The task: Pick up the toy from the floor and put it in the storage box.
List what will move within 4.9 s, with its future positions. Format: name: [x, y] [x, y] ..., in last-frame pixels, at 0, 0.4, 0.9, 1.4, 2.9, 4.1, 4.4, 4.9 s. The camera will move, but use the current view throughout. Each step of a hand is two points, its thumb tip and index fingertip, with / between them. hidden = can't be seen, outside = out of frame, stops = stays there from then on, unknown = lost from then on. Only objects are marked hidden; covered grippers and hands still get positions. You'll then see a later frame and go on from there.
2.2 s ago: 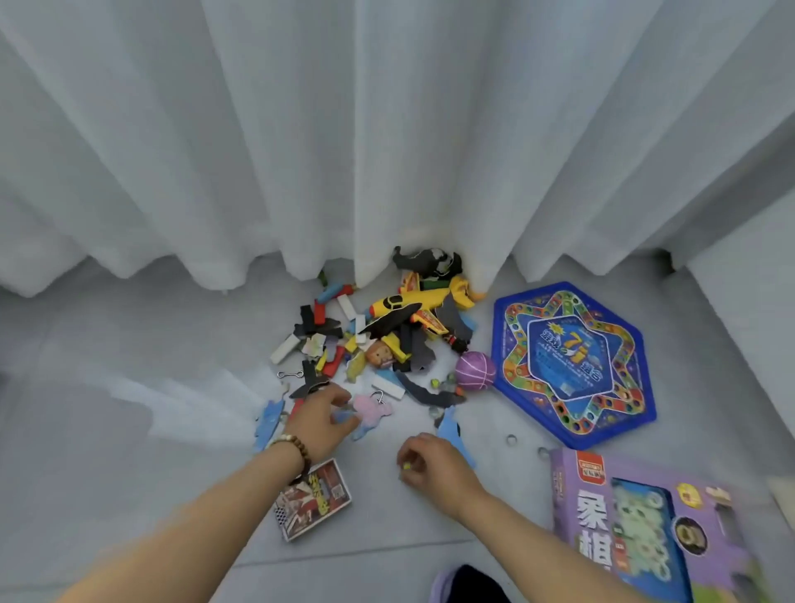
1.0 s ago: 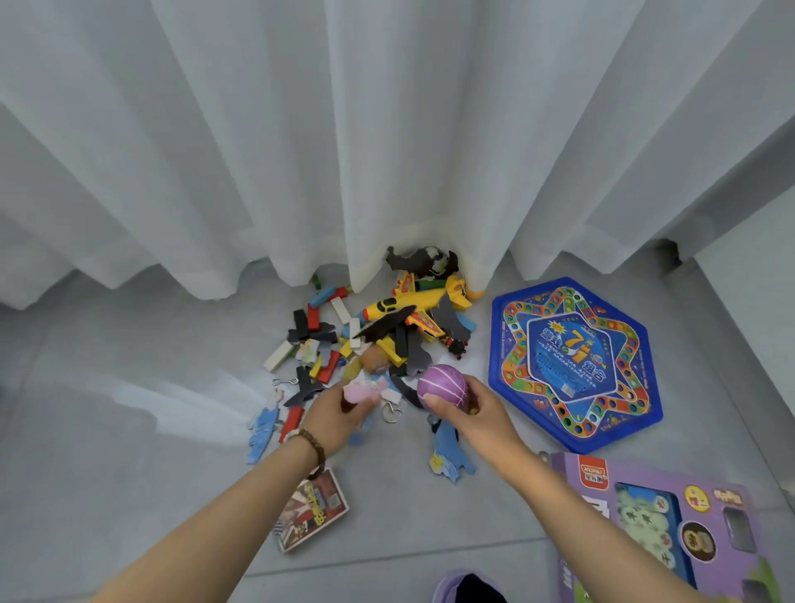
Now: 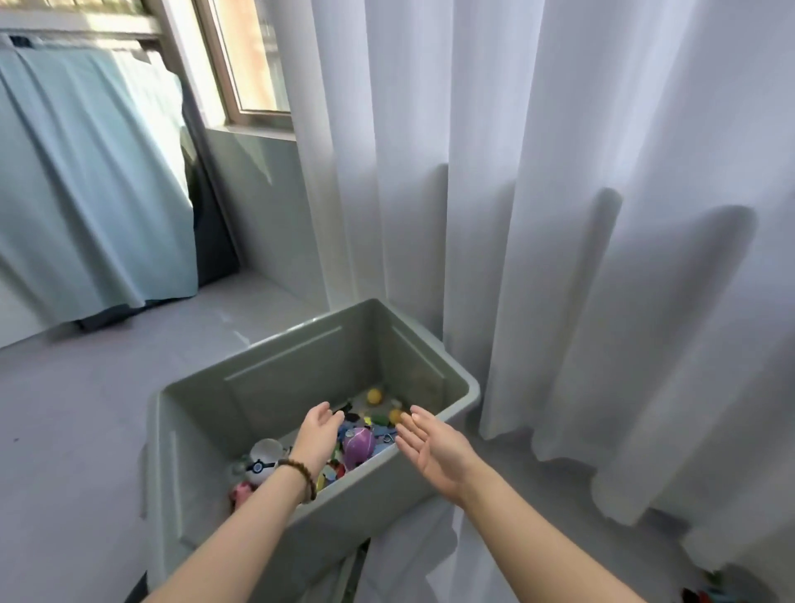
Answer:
dark pointed puzzle piece: outside outside outside outside [748, 572] hidden hidden hidden
left hand: [341, 415]/[329, 406] [503, 432]/[490, 401] outside/[712, 593] outside [749, 576]/[742, 586] [350, 428]/[353, 415] [558, 457]/[546, 422] outside/[686, 591]
right hand: [410, 419]/[409, 409] [607, 497]/[605, 475] outside outside outside [454, 434]/[454, 410] [672, 526]/[670, 487] outside

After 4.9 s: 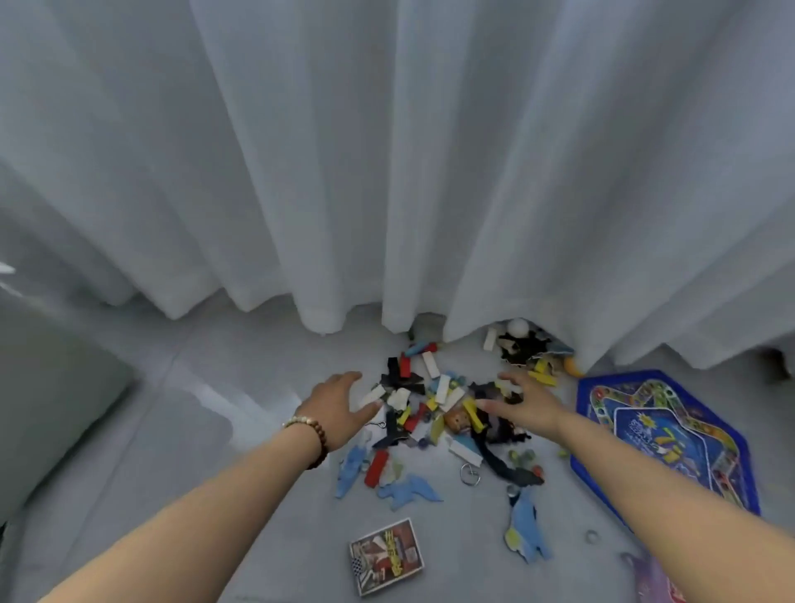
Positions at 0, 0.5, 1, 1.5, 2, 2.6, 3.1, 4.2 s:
bunch of blue, red and white blocks: hidden hidden hidden hidden [411, 397] [406, 381] [338, 425] [349, 420]
left hand: [382, 398]/[362, 366] [392, 370]/[376, 359] [382, 332]/[387, 326] [376, 359]/[381, 355] [387, 403]/[386, 388] [370, 364]/[385, 368] [346, 384]/[356, 403] [359, 396]/[369, 411]
right hand: [477, 402]/[496, 375] [424, 369]/[439, 352] [402, 326]/[404, 312] [401, 375]/[397, 358] [395, 410]/[399, 384] [387, 386]/[395, 368] [383, 406]/[400, 381] [386, 418]/[395, 389]

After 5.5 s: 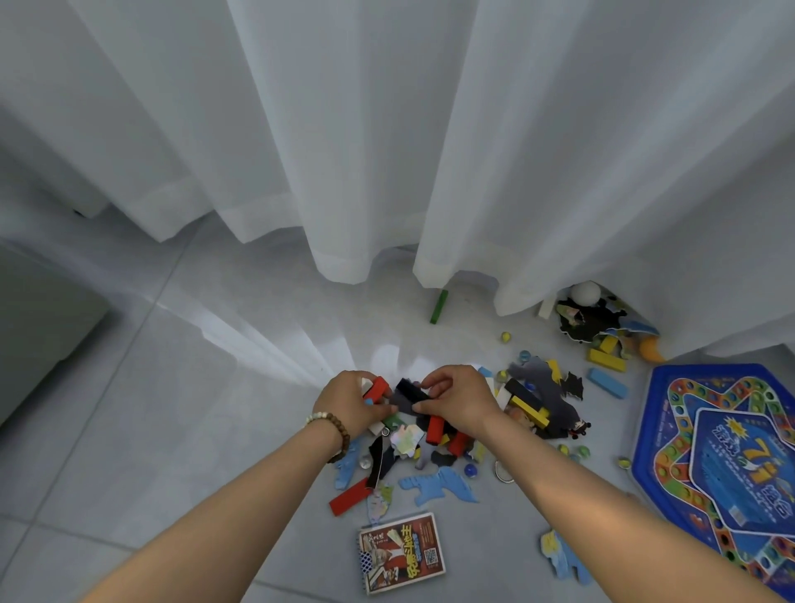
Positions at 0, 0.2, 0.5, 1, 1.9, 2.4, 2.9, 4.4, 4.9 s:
black puzzle piece and red block: [425, 413] [428, 413] [429, 418] [425, 421] outside hidden hidden hidden hidden
bunch of colourful puzzle pieces: hidden hidden hidden hidden hidden hidden [380, 467] [405, 463] [434, 420]
light blue puzzle piece: [348, 464] [348, 464] [348, 464] [348, 464] [348, 464] [348, 464] [348, 464] [354, 448] [344, 467]
left hand: [397, 405]/[390, 399] [398, 407]/[394, 395] [401, 406]/[396, 396] [401, 412]/[400, 398] outside outside [253, 375]/[248, 321] [375, 475]/[344, 432] [366, 422]/[369, 396]
right hand: [411, 406]/[420, 388] [418, 400]/[423, 389] [416, 409]/[422, 386] [410, 417]/[418, 392] outside outside [410, 400]/[419, 357] [396, 470]/[411, 440] [420, 425]/[438, 406]

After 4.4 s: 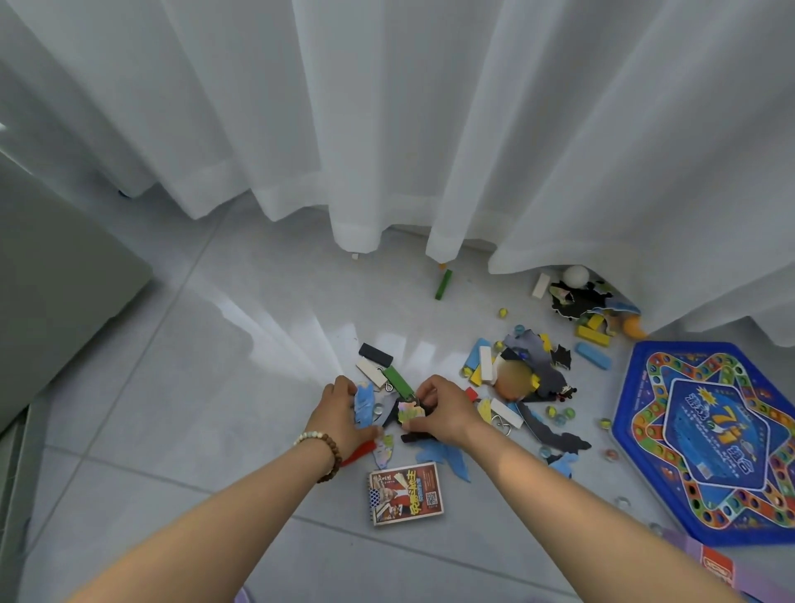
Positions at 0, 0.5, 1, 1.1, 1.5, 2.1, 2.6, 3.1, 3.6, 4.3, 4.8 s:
bunch of black, white and green blocks: [380, 368] [382, 370] [381, 357] [381, 354] [407, 386] [386, 370] [237, 299] hidden hidden hidden hidden
bunch of colourful puzzle pieces: [411, 413] [437, 374] [443, 362] [449, 359] [448, 390] [445, 408] [357, 316] hidden hidden hidden hidden
left hand: [384, 426]/[356, 390] [377, 380]/[380, 359] [378, 349]/[377, 338] [378, 347]/[375, 338] [400, 385]/[408, 366] [393, 375]/[389, 355] [255, 299]/[243, 306] outside [154, 268]/[161, 235] [388, 361]/[388, 340] [411, 325]/[426, 333]
right hand: [402, 422]/[416, 397] [424, 381]/[441, 367] [431, 365]/[445, 353] [434, 362]/[449, 351] [438, 396]/[449, 376] [432, 411]/[444, 393] [342, 320]/[355, 304] outside [375, 319]/[378, 295] [446, 345]/[441, 335] [504, 313]/[503, 296]

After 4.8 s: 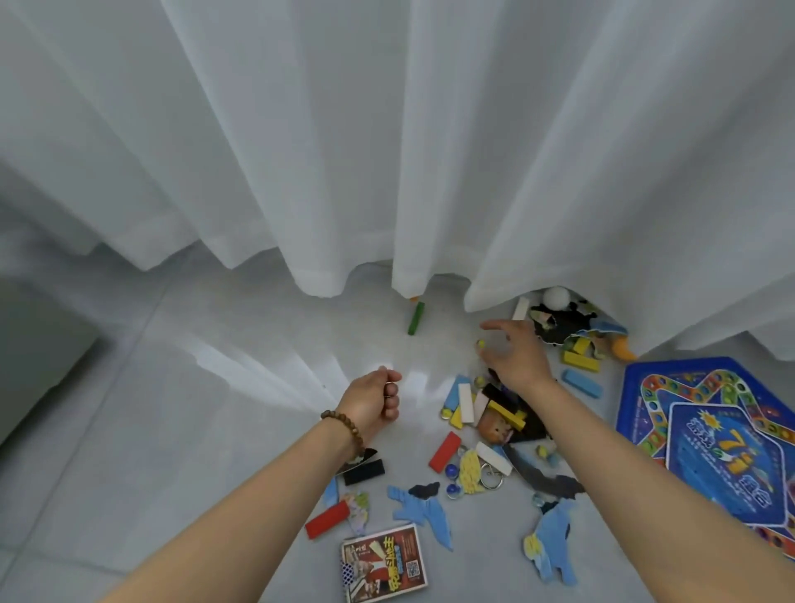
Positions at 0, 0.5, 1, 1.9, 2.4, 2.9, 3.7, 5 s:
handful of glass marbles: hidden [408, 399] [393, 429] [401, 434] [388, 454] [391, 484] hidden hidden
left hand: [381, 369]/[397, 378] [408, 374]/[430, 388] [393, 398]/[407, 410] [401, 393]/[418, 416] [390, 400]/[410, 436] [403, 435]/[403, 481] [372, 462]/[371, 494] [492, 479]/[491, 508]
right hand: [482, 346]/[480, 326] [482, 354]/[474, 348] [463, 421]/[470, 381] [426, 406]/[428, 390] [428, 406]/[429, 398] [458, 500]/[455, 463] [438, 468]/[432, 455] [664, 507]/[655, 533]

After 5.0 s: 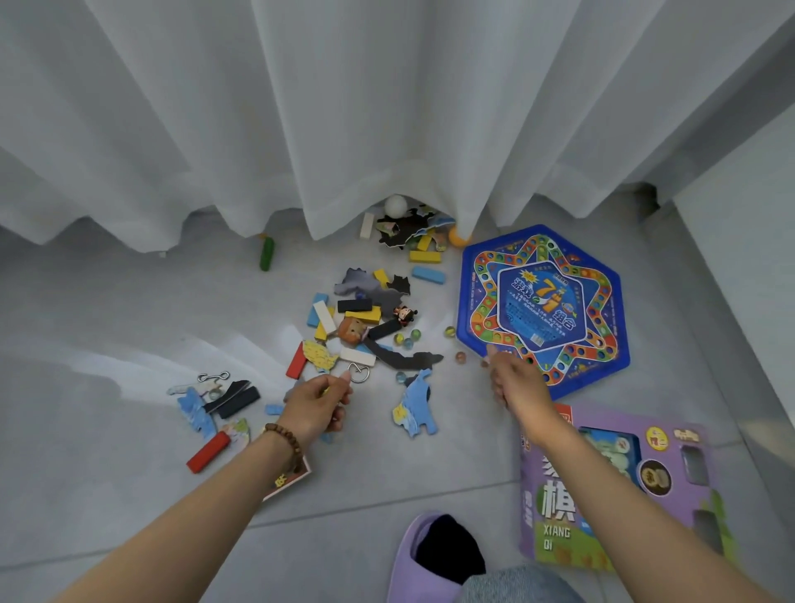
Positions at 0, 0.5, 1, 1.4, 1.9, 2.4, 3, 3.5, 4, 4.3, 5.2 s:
black block: [240, 402] [240, 402] [240, 402] [240, 402] [240, 402] [240, 402] [240, 402] [240, 403] [252, 394] [158, 434] [103, 470]
metal wire puzzle: [214, 378] [214, 378] [214, 378] [214, 378] [214, 378] [214, 378] [214, 378] [214, 378] [204, 383] [199, 388] [184, 402]
light blue puzzle piece: [196, 412] [196, 412] [196, 412] [196, 412] [196, 412] [196, 412] [196, 412] [196, 412] [196, 412] [190, 414] [170, 421]
left hand: [348, 368]/[351, 392] [346, 370]/[349, 395] [288, 362]/[287, 394] unknown
right hand: [488, 348]/[484, 369] [455, 351]/[461, 350] [424, 359]/[417, 370] outside unknown

